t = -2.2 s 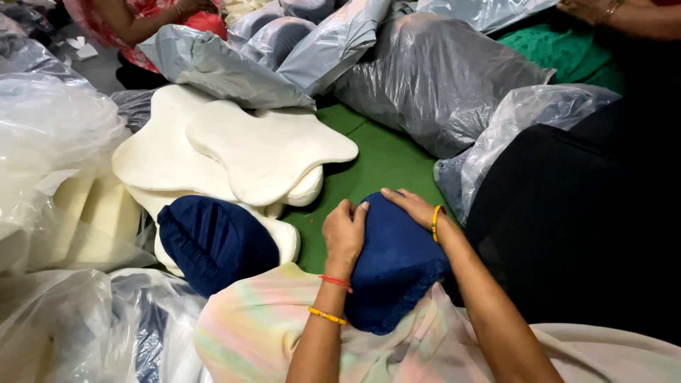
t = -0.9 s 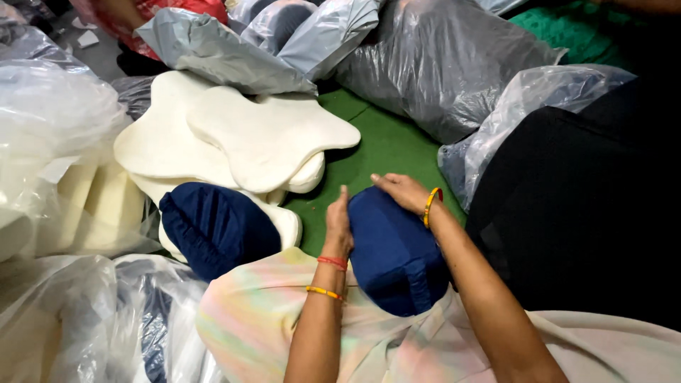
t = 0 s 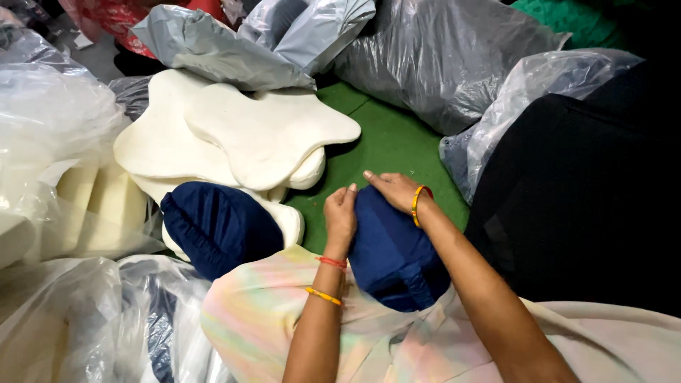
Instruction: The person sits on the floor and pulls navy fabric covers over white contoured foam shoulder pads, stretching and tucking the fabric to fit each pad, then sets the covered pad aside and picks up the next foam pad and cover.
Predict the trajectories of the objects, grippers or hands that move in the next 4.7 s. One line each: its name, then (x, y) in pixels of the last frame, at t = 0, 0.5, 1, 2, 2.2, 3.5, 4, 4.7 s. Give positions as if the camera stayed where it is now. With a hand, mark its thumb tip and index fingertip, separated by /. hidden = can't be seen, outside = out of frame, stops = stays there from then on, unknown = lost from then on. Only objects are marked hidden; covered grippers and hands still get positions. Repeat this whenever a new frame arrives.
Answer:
navy-covered foam pad: (396, 249) (388, 250) (406, 250) (376, 242) (387, 241) (100, 246) (185, 220) (185, 220)
large black cushion: (562, 200) (562, 200) (562, 200) (562, 200) (562, 200) (562, 200) (562, 200) (630, 180)
left hand: (352, 186)/(348, 202) (314, 191)/(330, 210) (353, 193)/(354, 211) (334, 186)/(330, 199) (340, 186)/(335, 200) (182, 263)/(151, 260) (414, 148)/(406, 132) (467, 240)/(454, 212)
right hand: (368, 176)/(379, 185) (378, 182)/(381, 194) (393, 174)/(393, 185) (397, 205)/(388, 198) (414, 218)/(405, 217) (438, 178)/(442, 195) (534, 102)/(538, 86) (633, 148)/(672, 106)

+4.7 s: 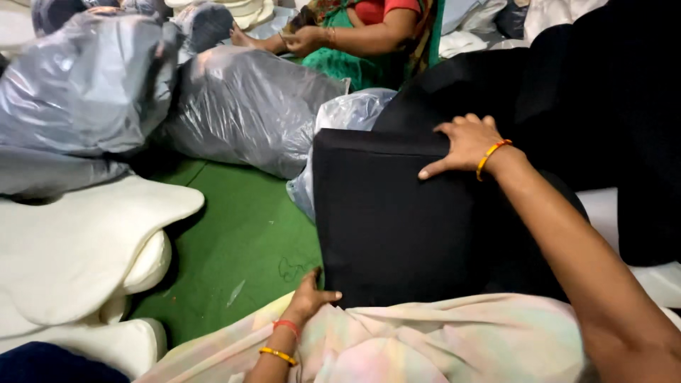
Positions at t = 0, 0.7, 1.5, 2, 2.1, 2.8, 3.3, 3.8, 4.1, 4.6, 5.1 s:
large black cushion: (426, 218) (423, 166) (372, 170) (384, 188) (385, 188) (397, 185) stops
clear plastic bag of covers: (340, 119) (340, 119) (340, 119) (296, 193) (290, 197) (257, 254) (265, 230) (264, 222) (264, 222) (266, 239) (291, 208)
navy fabric cover: hidden hidden hidden hidden hidden hidden hidden hidden (312, 225) (68, 216) (230, 305)
navy fabric cover: hidden hidden hidden hidden hidden hidden hidden hidden hidden (264, 247) (295, 252)
left hand: (339, 296)/(320, 267) (377, 209)/(340, 179) (299, 261)/(300, 242) (311, 248)/(311, 244) (301, 254)/(301, 258) (187, 334)/(179, 330) (309, 238)/(311, 229) (314, 208)/(319, 196) (297, 243)/(301, 226) (24, 240)/(3, 241) (285, 321)/(277, 301)
right hand: (425, 178)/(439, 133) (453, 151)/(461, 104) (395, 209)/(385, 179) (370, 289)/(356, 282) (370, 287)/(352, 277) (410, 215)/(388, 196) (367, 293)/(346, 285) (364, 300)/(349, 286) (375, 300)/(366, 291) (312, 278)/(302, 261) (286, 268)/(292, 243)

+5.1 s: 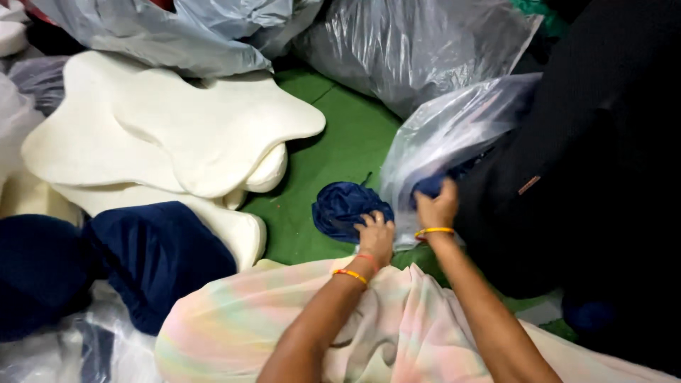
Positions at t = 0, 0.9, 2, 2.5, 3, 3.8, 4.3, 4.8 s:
navy fabric cover: (349, 211) (322, 168) hidden (263, 148) (341, 143) (361, 179) (419, 171) (407, 166)
navy fabric cover: (434, 186) (392, 172) (350, 177) stops
white contoured foam pad: hidden hidden outside outside outside (476, 263) stops
left hand: (392, 246)/(390, 226) (360, 181)/(337, 162) unknown
right hand: (416, 198)/(431, 177) (395, 168)/(397, 165) outside outside outside (404, 181)/(380, 203) (445, 148)/(427, 147) (428, 149)/(417, 152)

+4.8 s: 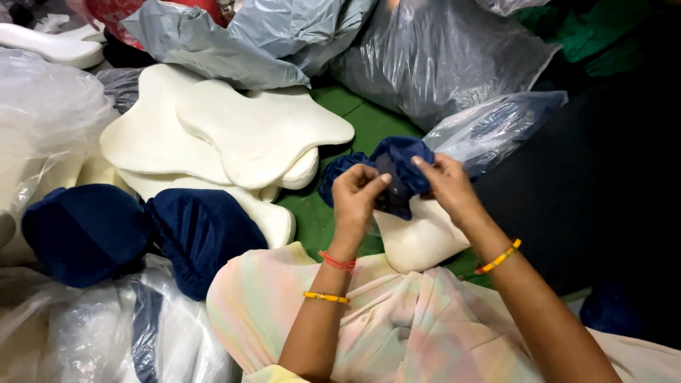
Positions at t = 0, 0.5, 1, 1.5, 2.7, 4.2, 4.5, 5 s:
navy fabric cover: (399, 172) (380, 183) (386, 188) (401, 180) (474, 170) (394, 183) (397, 180) (410, 165)
left hand: (392, 180)/(384, 186) (371, 165)/(364, 175) (386, 172)/(379, 177) (353, 173)/(345, 180) (451, 253)/(458, 240) (366, 178)/(360, 175) (363, 178)/(343, 179) (397, 205)/(397, 162)
right hand: (417, 158)/(408, 162) (389, 189)/(399, 176) (395, 176)/(398, 175) (482, 145)/(490, 143) (503, 147)/(490, 138) (394, 200)/(401, 158) (427, 162)/(448, 155) (428, 152)/(411, 135)

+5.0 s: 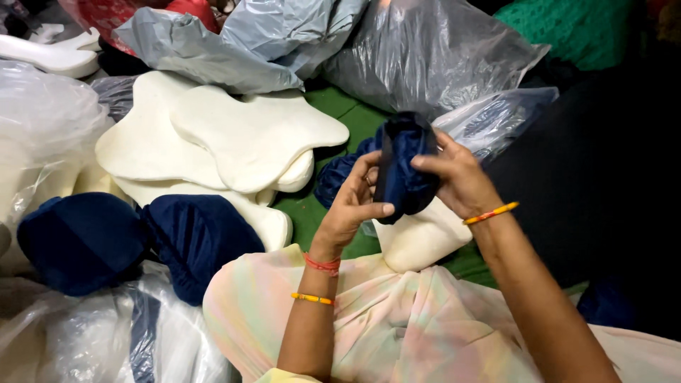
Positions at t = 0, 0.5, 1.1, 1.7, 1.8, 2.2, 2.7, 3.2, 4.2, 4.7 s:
navy fabric cover: (404, 165) (394, 210) (465, 202) (478, 176) (485, 168) (466, 190) (384, 199) (413, 184) (436, 189) (404, 195)
left hand: (392, 205)/(391, 162) (329, 179)/(327, 163) (550, 302)/(550, 285) (443, 217)/(424, 174) (422, 206)/(416, 183) (383, 174)/(380, 154) (292, 156)/(296, 152) (392, 193)/(393, 178) (376, 183)/(372, 180) (352, 175)/(341, 194)
right hand: (422, 152)/(405, 136) (477, 158)/(468, 140) (418, 211)/(417, 206) (445, 216)/(441, 200) (453, 219)/(448, 202) (446, 199)/(436, 174) (417, 226)/(403, 192) (415, 206)/(402, 181) (427, 199)/(429, 179) (405, 168)/(386, 165)

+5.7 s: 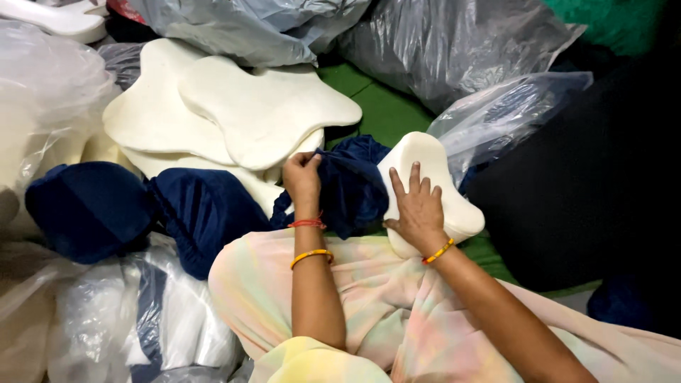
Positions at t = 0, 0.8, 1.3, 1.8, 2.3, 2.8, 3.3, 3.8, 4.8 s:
navy fabric cover: (346, 186) (355, 177) (356, 175) (359, 176) (348, 157) (371, 116) (372, 118) (375, 133) (406, 132)
white contoured foam pad: (430, 197) (407, 230) (402, 221) (410, 230) (417, 198) (474, 181) (445, 193) (455, 208) (441, 215)
left hand: (317, 156)/(312, 157) (337, 167)/(333, 169) (339, 170)/(333, 172) (343, 157)/(338, 160) (361, 161)/(355, 158) (352, 166)/(352, 156) (346, 161)/(334, 159) (393, 177)/(376, 177) (393, 183)/(372, 172)
right hand: (383, 223)/(398, 163) (432, 235)/(396, 192) (399, 242)/(363, 197) (419, 250)/(370, 210) (400, 217)/(380, 166) (425, 174)/(414, 133) (424, 177)/(436, 121) (402, 178)/(438, 131) (452, 148)/(465, 133)

